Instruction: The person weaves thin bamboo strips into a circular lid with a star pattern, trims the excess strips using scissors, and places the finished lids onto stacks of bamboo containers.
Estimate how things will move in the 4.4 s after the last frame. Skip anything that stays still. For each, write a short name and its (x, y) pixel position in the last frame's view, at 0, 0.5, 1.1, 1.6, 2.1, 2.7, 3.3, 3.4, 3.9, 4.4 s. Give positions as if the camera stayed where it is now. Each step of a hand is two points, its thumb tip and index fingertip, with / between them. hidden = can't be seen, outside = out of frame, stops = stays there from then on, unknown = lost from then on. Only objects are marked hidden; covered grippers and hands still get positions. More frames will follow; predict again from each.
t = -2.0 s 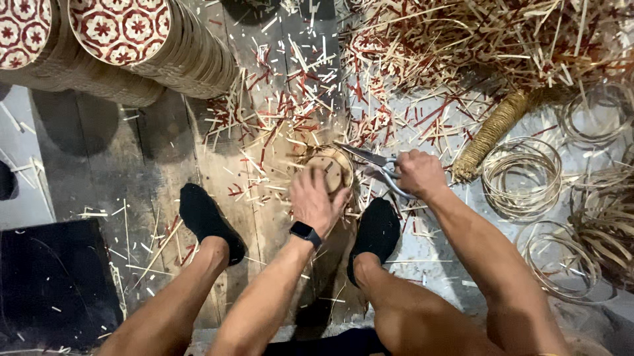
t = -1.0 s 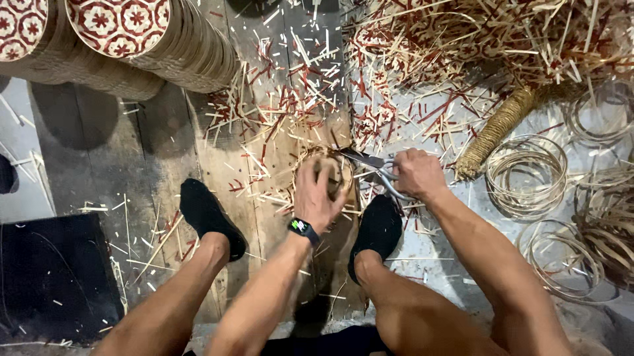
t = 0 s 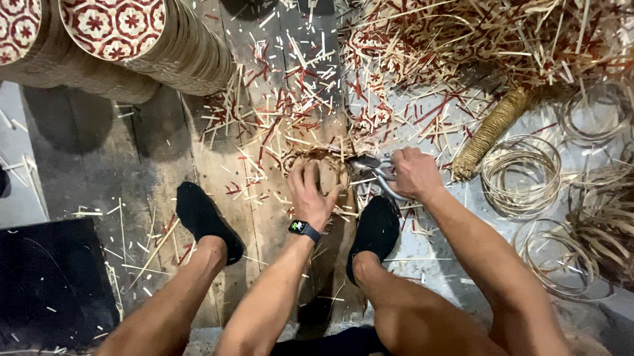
large metal scissors: (378, 167) (376, 164) (367, 162) (371, 165) (369, 164) (396, 164) (377, 177) (384, 176) (396, 172) (429, 140)
round wooden mold with handle: (321, 176) (327, 177) (327, 175) (323, 174) (326, 176) (329, 179) (324, 178) (325, 179) (325, 180) (332, 183)
round woven lid with red star pattern: (319, 173) (326, 174) (327, 174) (323, 174) (326, 176) (329, 179) (324, 178) (325, 179) (325, 180) (332, 181)
left hand: (339, 186)/(312, 160) (346, 188)/(326, 162) (339, 192)/(333, 164) (333, 194)/(337, 167) (334, 196)/(342, 177) (333, 202)/(346, 184) (344, 190)/(326, 164) (343, 191)/(326, 165) (336, 198)/(329, 166) (337, 158)/(330, 155)
right hand: (382, 173)/(402, 162) (378, 176)/(400, 161) (384, 172)/(396, 160) (385, 176)/(401, 166) (382, 176)/(397, 176) (395, 166)/(397, 158) (392, 191)/(397, 186) (394, 187)/(404, 182) (402, 176)/(414, 172) (351, 182)/(354, 174)

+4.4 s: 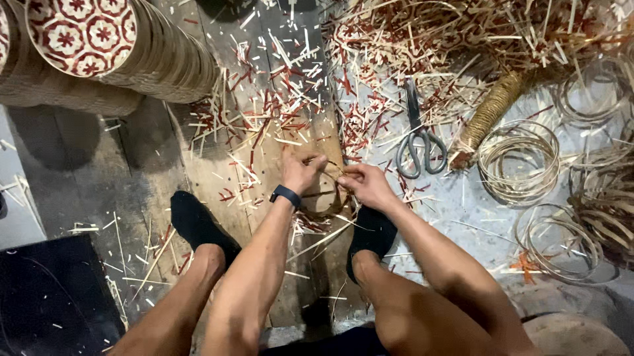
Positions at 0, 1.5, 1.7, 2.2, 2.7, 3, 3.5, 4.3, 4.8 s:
round wooden mold with handle: (323, 183) (312, 185) (309, 183) (324, 187) (316, 184) (315, 192) (319, 176) (309, 176) (303, 175)
round woven lid with red star pattern: (323, 181) (314, 185) (311, 183) (319, 178) (309, 183) (302, 178) (266, 168) (310, 175) (206, 37)
left hand: (326, 158)/(319, 155) (306, 205)/(312, 195) (303, 203)/(306, 197) (304, 204)/(303, 183) (301, 163)/(303, 160) (283, 164)/(286, 168) (224, 165)/(240, 160) (275, 200)/(283, 183) (211, 106)/(214, 100)
right hand: (341, 180)/(345, 173) (340, 189)/(345, 192) (338, 185)/(343, 188) (319, 194)/(344, 172) (308, 197)/(327, 170) (310, 206)/(330, 181) (330, 197)/(336, 167) (356, 188)/(354, 183) (356, 184)/(354, 180)

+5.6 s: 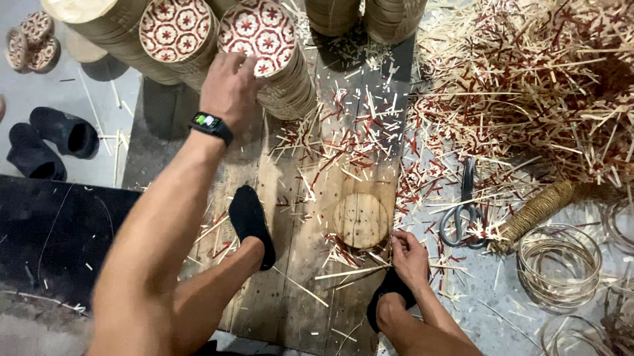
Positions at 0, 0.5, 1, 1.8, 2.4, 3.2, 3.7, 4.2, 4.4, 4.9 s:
round woven lid with red star pattern: (257, 38) (262, 42) (262, 42) (262, 42) (262, 42) (262, 42) (272, 71) (152, 153) (147, 166) (144, 166)
tall stack of red-patterned bamboo lids: (188, 47) (188, 47) (188, 47) (173, 85) (120, 97) (83, 86) stops
tall stack of red-patterned bamboo lids: (273, 64) (273, 64) (273, 64) (273, 64) (273, 64) (273, 64) (276, 87) (163, 158) (161, 169) (155, 169)
left hand: (258, 80)/(254, 58) (152, 192)/(148, 187) (208, 103)/(223, 114) (206, 127)/(222, 127) (165, 146)/(171, 137) (282, 119)/(290, 125) (257, 105)/(274, 108) (162, 179)/(164, 171) (155, 194)/(163, 187) (112, 197)/(123, 186)
right hand: (394, 240)/(394, 236) (400, 235)/(400, 228) (284, 136)/(291, 155) (258, 123)/(259, 126) (215, 122)/(221, 135) (381, 128)/(369, 131) (328, 101)/(327, 99) (203, 146)/(208, 152) (199, 148)/(213, 155) (194, 144)/(204, 152)

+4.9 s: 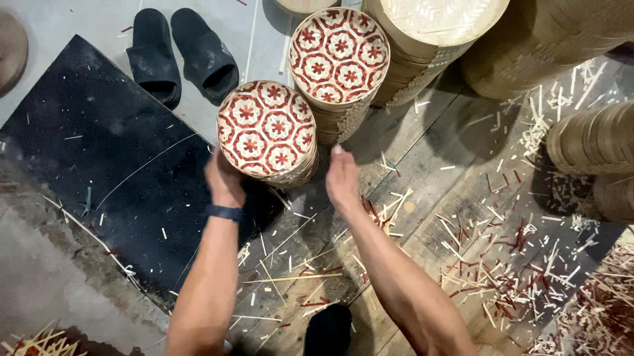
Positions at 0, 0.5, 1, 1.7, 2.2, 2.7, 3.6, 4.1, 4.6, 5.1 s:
round woven lid with red star pattern: (266, 129) (274, 124) (280, 111) stops
tall stack of red-patterned bamboo lids: (274, 140) (277, 136) (291, 118) stops
pile of square woven bamboo mats: (45, 344) (45, 344) (45, 344) (45, 344) outside outside (399, 149) (341, 180) (348, 203) (334, 217)
single square woven mat with red stars: hidden hidden hidden outside outside outside (397, 142) (338, 176) (346, 198) (326, 174)
left hand: (215, 144)/(226, 132) (227, 108)/(233, 94) (192, 109)/(224, 93) (148, 345)/outside outside outside (368, 179)/(350, 174) (308, 212)/(304, 202) (297, 208)/(260, 194) (283, 173)/(268, 166)
right hand: (337, 150)/(330, 154) (310, 138)/(321, 114) (321, 127)/(319, 122) (429, 241)/(427, 240) (438, 278)/(437, 274) (508, 299)/(508, 291) outside outside outside outside

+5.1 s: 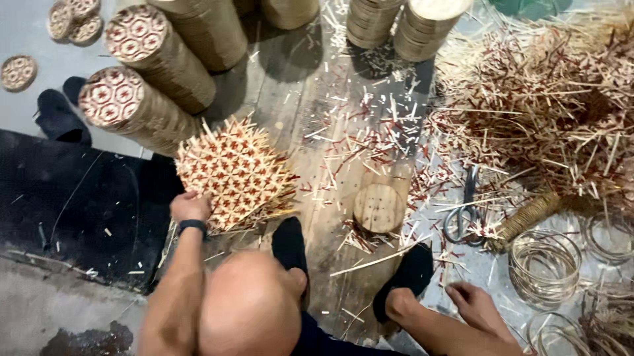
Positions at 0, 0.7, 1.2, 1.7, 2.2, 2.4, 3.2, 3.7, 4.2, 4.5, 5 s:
single square woven mat with red stars: (233, 175) (312, 165) (374, 225) (373, 224) (369, 221) stops
thin bamboo ring: hidden hidden hidden hidden hidden hidden (569, 312) (550, 306) (520, 273) (522, 269) (475, 264)
left hand: (208, 194)/(195, 196) (259, 160)/(258, 155) (339, 220)/(334, 215) (340, 224)/(331, 215) (344, 222)/(330, 209) (345, 213)/(321, 195) (376, 212)/(364, 196) (370, 210)/(361, 196) (495, 246)/(493, 239) (506, 242)/(511, 243) (478, 232)/(487, 234)
right hand: (449, 291)/(450, 288) (419, 244)/(411, 240) (392, 241)/(404, 227) (389, 237)/(405, 224) (515, 287)/(533, 287) (526, 304)/(531, 304) (544, 309)/(553, 304) (570, 301)/(572, 296) (542, 272)/(545, 267) (558, 278)/(563, 273) (501, 274)/(520, 249)

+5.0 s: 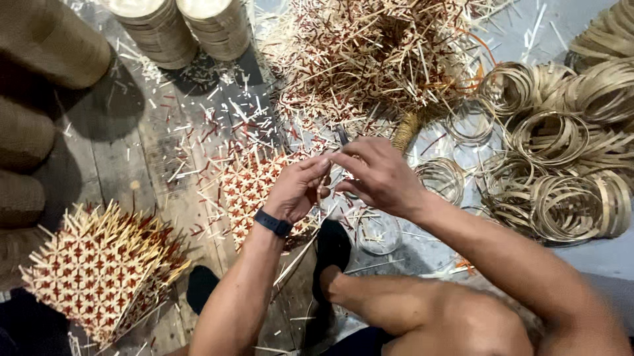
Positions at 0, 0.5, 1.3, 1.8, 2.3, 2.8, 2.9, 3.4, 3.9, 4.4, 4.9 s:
thin bamboo ring: (327, 193) (297, 231) (266, 206) (268, 210) (260, 206) (260, 204) (262, 204) (264, 203) (264, 208) (273, 208) (275, 209)
left hand: (322, 163)/(331, 160) (241, 163)/(262, 203) (237, 174)/(242, 185) (242, 175)/(240, 191) (236, 208)/(229, 203) (235, 207)/(229, 205) (235, 204)/(229, 205) (238, 203)/(231, 202) (236, 206)/(232, 205) (263, 181)/(264, 177) (265, 181)/(267, 181)
right hand: (342, 190)/(341, 160) (269, 203)/(272, 199) (291, 167)/(286, 183) (280, 170)/(284, 191) (281, 190)/(283, 187) (280, 191)/(286, 188) (282, 190)/(286, 188) (285, 193)/(289, 189) (286, 198)/(291, 192) (274, 228)/(280, 241) (285, 191)/(290, 192)

